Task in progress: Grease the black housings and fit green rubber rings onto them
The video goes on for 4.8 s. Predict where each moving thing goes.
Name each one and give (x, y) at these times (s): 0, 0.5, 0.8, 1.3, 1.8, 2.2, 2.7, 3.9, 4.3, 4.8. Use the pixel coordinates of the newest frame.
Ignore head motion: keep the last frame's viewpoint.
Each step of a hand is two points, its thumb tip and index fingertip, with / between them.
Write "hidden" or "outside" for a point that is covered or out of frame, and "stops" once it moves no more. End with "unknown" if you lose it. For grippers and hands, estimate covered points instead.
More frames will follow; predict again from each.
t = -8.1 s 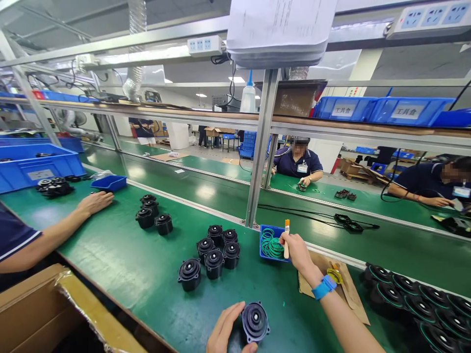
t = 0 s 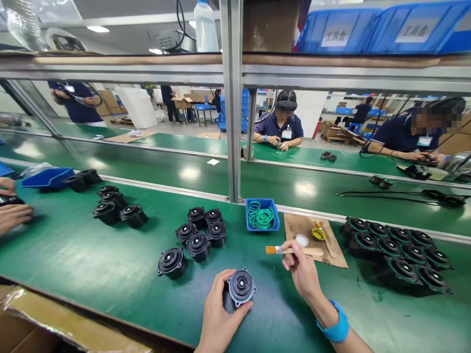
wooden-handled brush: (294, 251) (282, 287) (281, 300) (267, 294) (236, 270) (250, 252) (253, 254) (282, 271) (276, 280) (292, 270)
black round housing: (241, 287) (244, 289) (244, 290) (245, 289) (239, 295) (249, 292) (250, 296) (249, 297) (250, 295) (243, 296)
green rubber ring: (241, 285) (246, 287) (246, 286) (246, 286) (249, 289) (250, 291) (252, 294) (253, 303) (254, 301) (244, 297)
left hand: (245, 297)/(235, 276) (253, 299)/(239, 280) (253, 301)/(239, 280) (254, 296)/(240, 280) (251, 298)/(241, 280) (260, 305)/(241, 283) (248, 299)/(243, 285) (245, 299)/(245, 292) (242, 299)/(246, 294) (252, 302)/(235, 285)
right hand: (294, 242)/(283, 249) (277, 286)/(269, 291) (273, 302)/(266, 304) (257, 297)/(254, 304) (227, 267)/(239, 290) (243, 243)/(245, 266) (244, 249)/(251, 272) (275, 264)/(276, 295) (268, 272)/(269, 300) (285, 262)/(276, 273)

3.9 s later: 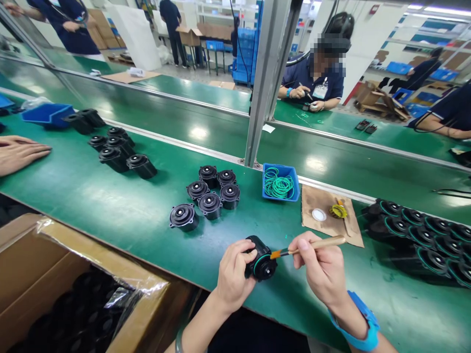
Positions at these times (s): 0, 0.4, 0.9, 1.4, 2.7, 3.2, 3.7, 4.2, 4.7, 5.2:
wooden-handled brush: (308, 247) (297, 254) (319, 247) (296, 259) (289, 269) (286, 274) (278, 270) (272, 268) stops
black round housing: (260, 260) (261, 259) (253, 258) (249, 258) (253, 252) (253, 251) (250, 250) stops
green rubber ring: (263, 266) (264, 265) (254, 259) (251, 258) (256, 250) (256, 250) (252, 248) stops
left hand: (254, 260)/(256, 256) (252, 260)/(257, 258) (262, 264)/(246, 247) (266, 274)/(247, 247) (264, 261)/(246, 245) (263, 261)/(246, 245) (258, 259)/(245, 247) stops
right hand: (301, 239)/(296, 268) (289, 246)/(285, 271) (310, 238)/(297, 247) (284, 253)/(274, 250) (279, 259)/(276, 275) (274, 267)/(273, 283) (273, 264)/(272, 279) (265, 265)/(263, 272) stops

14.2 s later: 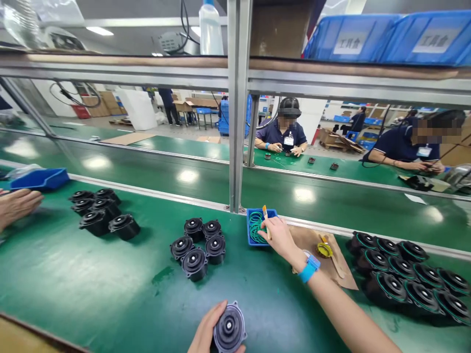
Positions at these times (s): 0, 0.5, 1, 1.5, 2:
wooden-handled brush: (266, 223) (272, 219) (251, 290) (261, 332) outside
right hand: (258, 228)/(262, 231) (268, 225)/(267, 230) (237, 307)/(244, 312) outside outside

